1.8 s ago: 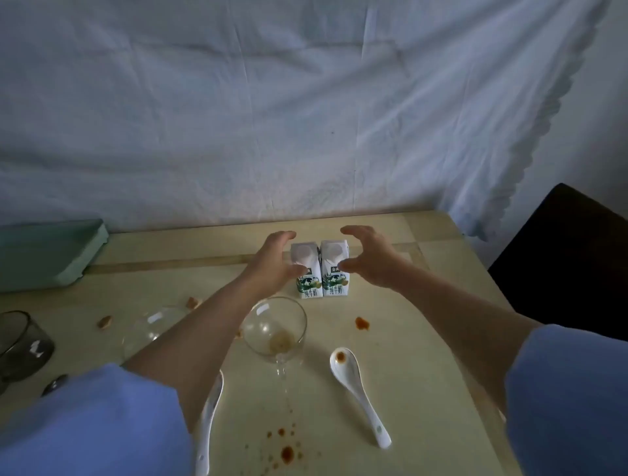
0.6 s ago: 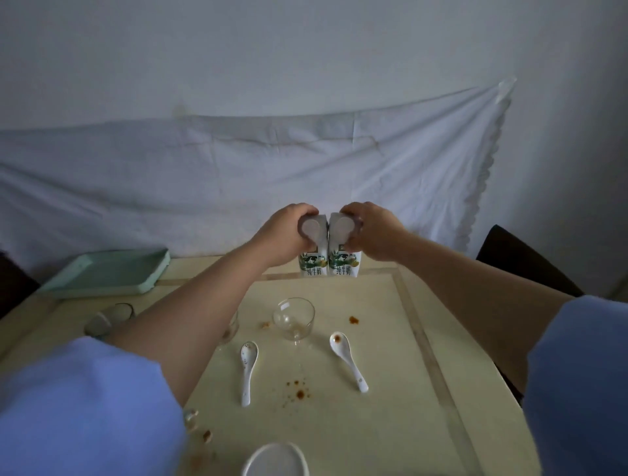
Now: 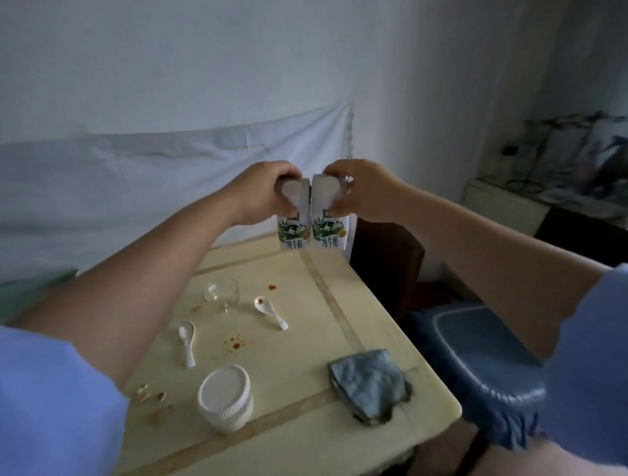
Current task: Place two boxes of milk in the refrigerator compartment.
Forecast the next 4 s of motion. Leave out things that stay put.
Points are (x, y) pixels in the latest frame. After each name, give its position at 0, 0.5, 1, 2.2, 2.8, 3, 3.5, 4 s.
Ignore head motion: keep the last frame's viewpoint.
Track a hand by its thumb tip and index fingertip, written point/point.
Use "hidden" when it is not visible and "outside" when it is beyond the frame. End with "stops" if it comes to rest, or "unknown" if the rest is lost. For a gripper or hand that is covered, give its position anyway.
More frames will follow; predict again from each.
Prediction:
white and green milk carton: (293, 214) (454, 290) outside hidden hidden hidden hidden hidden
white and green milk carton: (329, 212) (522, 319) hidden hidden hidden hidden hidden hidden
left hand: (296, 212)/(302, 183) (460, 289)/(492, 248) unknown
right hand: (329, 212)/(321, 177) (518, 322)/(522, 259) unknown

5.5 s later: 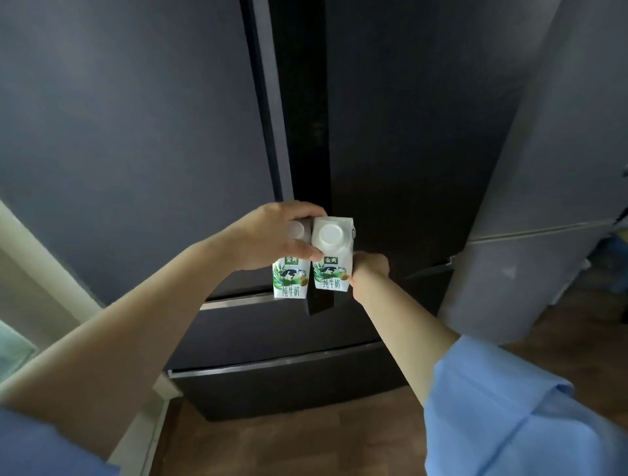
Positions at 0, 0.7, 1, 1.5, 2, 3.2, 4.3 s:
white and green milk carton: (291, 263) (159, 233) (179, 216) (195, 191) (316, 128) (339, 3) (329, 25)
white and green milk carton: (333, 254) (219, 211) (245, 196) (258, 167) (372, 102) outside (351, 24)
dark refrigerator door: (412, 128) (444, 72) (460, 63) outside stops
left hand: (321, 256)/(330, 215) (201, 218)/(209, 141) (224, 190)/(243, 122) (237, 162)/(247, 100) (335, 107)/(331, 48) outside (334, 20)/outside
right hand: (354, 260)/(352, 257) (305, 207)/(288, 172) (316, 185)/(302, 146) (266, 188)/(272, 138) (349, 101)/(366, 57) outside (349, 29)/(351, 11)

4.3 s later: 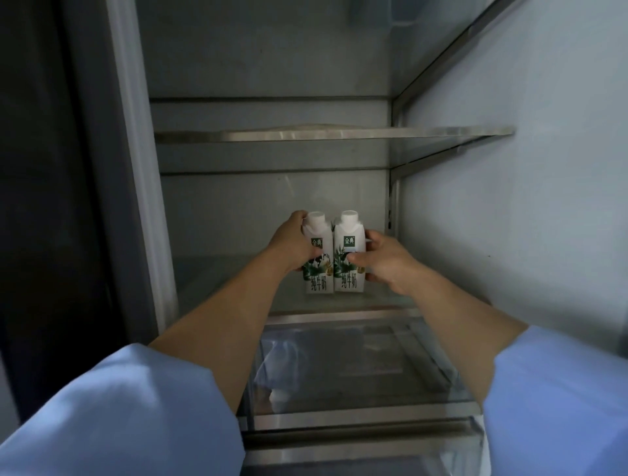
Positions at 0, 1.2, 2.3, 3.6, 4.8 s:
white and green milk carton: (318, 255) (320, 272) (320, 272) (320, 272) hidden
left hand: (325, 253)/(310, 215) (301, 227)/(285, 186) unknown
right hand: (346, 260)/(350, 235) (372, 205)/(363, 217) unknown

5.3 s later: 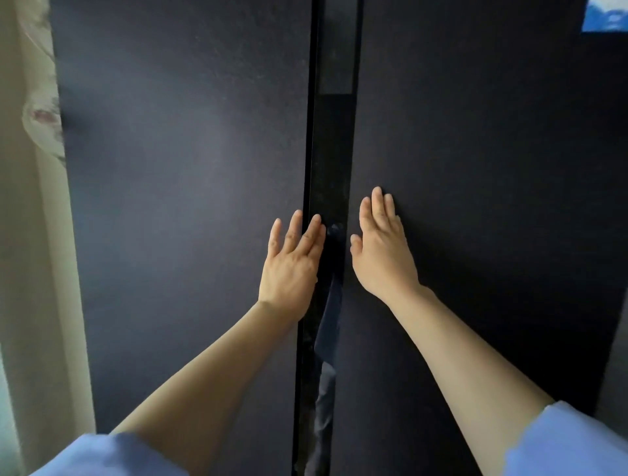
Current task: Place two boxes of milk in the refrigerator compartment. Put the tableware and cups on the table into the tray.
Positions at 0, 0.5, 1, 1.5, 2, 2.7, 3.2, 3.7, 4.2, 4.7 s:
dark refrigerator door: (471, 226) (470, 245) (470, 245) hidden hidden hidden hidden hidden hidden hidden
left hand: (316, 264)/(322, 214) (288, 258)/(287, 222) outside unknown
right hand: (357, 230)/(368, 191) (313, 240)/(311, 213) outside unknown

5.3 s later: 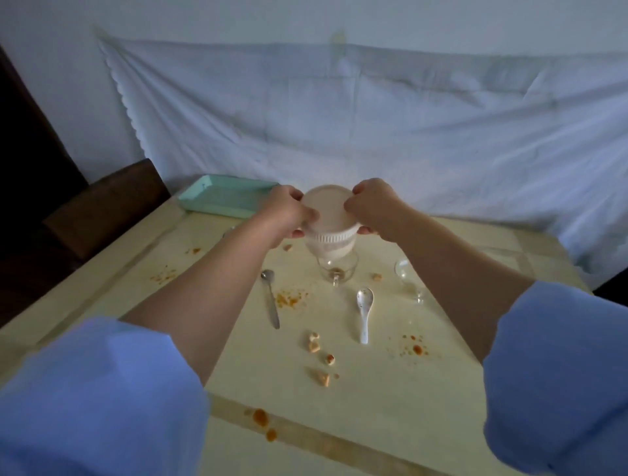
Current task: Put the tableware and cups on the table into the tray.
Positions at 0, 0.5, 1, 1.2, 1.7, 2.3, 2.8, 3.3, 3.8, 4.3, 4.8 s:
white lidded jar: (330, 222) (283, 163) (294, 186) (295, 192) stops
long metal spoon: (272, 298) (272, 298) (272, 298) (272, 298) (272, 298) (272, 298) (272, 298) (272, 298) (273, 298) (273, 297) (277, 285)
white ceramic spoon: (365, 312) (365, 312) (365, 312) (365, 312) (365, 312) (365, 312) (365, 312) (365, 312) (365, 309) (370, 298) (343, 258)
left hand: (321, 216)/(311, 200) (275, 158)/(272, 150) (281, 179)/(286, 176) (282, 186)/(288, 183) (287, 190)/(292, 186) (275, 165)/(280, 160) (278, 195)/(284, 189) (262, 319)/(265, 320) (277, 316)/(269, 317) (278, 321)/(274, 321) (281, 302)/(278, 306)
right hand: (353, 205)/(346, 203) (297, 149)/(294, 151) (303, 174)/(303, 177) (307, 180)/(306, 183) (308, 187)/(309, 189) (303, 165)/(303, 165) (304, 186)/(299, 183) (347, 306)/(345, 304) (365, 322)/(372, 315) (360, 313)/(364, 312) (344, 263)/(345, 264)

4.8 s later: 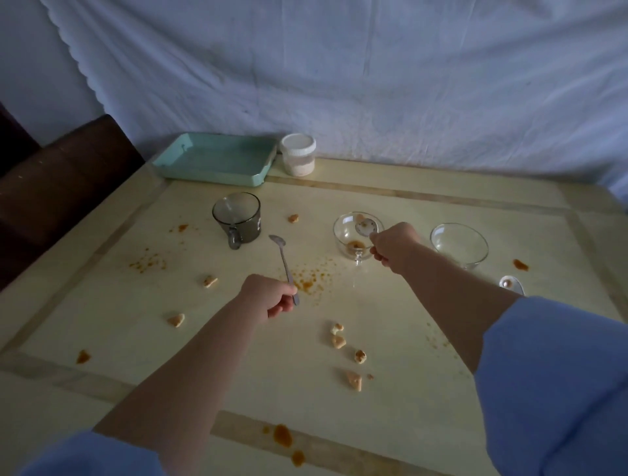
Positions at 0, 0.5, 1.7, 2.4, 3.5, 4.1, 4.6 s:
long metal spoon: (286, 267) (274, 240) (250, 224) hidden hidden hidden hidden
white ceramic spoon: (369, 231) (359, 248) (358, 246) (358, 246) (358, 246) (358, 246) hidden
white ceramic spoon with brown stain: (512, 287) (512, 287) (512, 287) hidden (521, 258) (466, 257) (476, 253)
left hand: (295, 292)/(293, 298) (280, 258)/(281, 264) (227, 217)/(225, 212) (379, 231)/(377, 230) (468, 269)/(470, 276) (451, 271)/(456, 275) (411, 234)/(414, 236)
right hand: (371, 237)/(374, 240) (362, 243)/(369, 246) (282, 215)/(276, 221) (449, 244)/(438, 245) (528, 280)/(536, 286) (484, 257)/(499, 257) (456, 200)/(448, 200)

